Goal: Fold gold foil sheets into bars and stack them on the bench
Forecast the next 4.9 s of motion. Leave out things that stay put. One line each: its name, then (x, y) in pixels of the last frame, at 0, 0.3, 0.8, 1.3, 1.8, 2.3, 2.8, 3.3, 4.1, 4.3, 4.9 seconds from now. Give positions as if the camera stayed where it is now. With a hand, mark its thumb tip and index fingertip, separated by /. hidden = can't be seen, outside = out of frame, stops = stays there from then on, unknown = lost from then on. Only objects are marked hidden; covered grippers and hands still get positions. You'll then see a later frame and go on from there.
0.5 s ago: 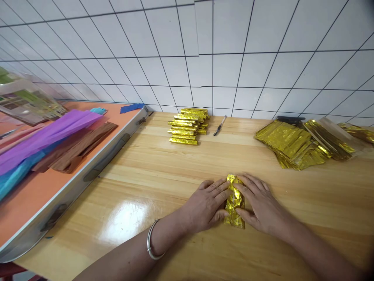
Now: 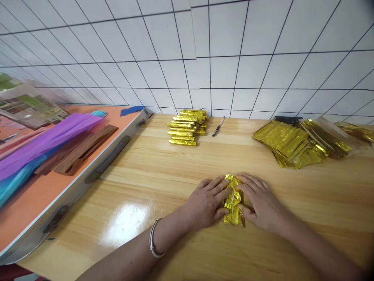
gold foil sheet: (233, 201) (234, 201) (233, 191) (237, 192) (238, 190) (233, 195) (231, 193) (233, 191) (231, 194) stops
left hand: (229, 212)/(234, 190) (228, 212)/(234, 187) (227, 190)/(236, 185) (237, 208)/(239, 195) (228, 200)/(231, 198) (223, 205)/(224, 207) (228, 204)/(221, 203) (223, 195)/(220, 197) (221, 206)/(222, 209) (221, 203)/(220, 205) (223, 201)/(219, 201)
right hand: (245, 204)/(237, 189) (250, 203)/(240, 188) (248, 199)/(241, 185) (250, 197)/(242, 186) (254, 195)/(249, 199) (252, 206)/(250, 206) (247, 197)/(246, 201) (247, 195)/(246, 197) (246, 208)/(248, 207) (247, 204)/(249, 207) (247, 202)/(249, 204)

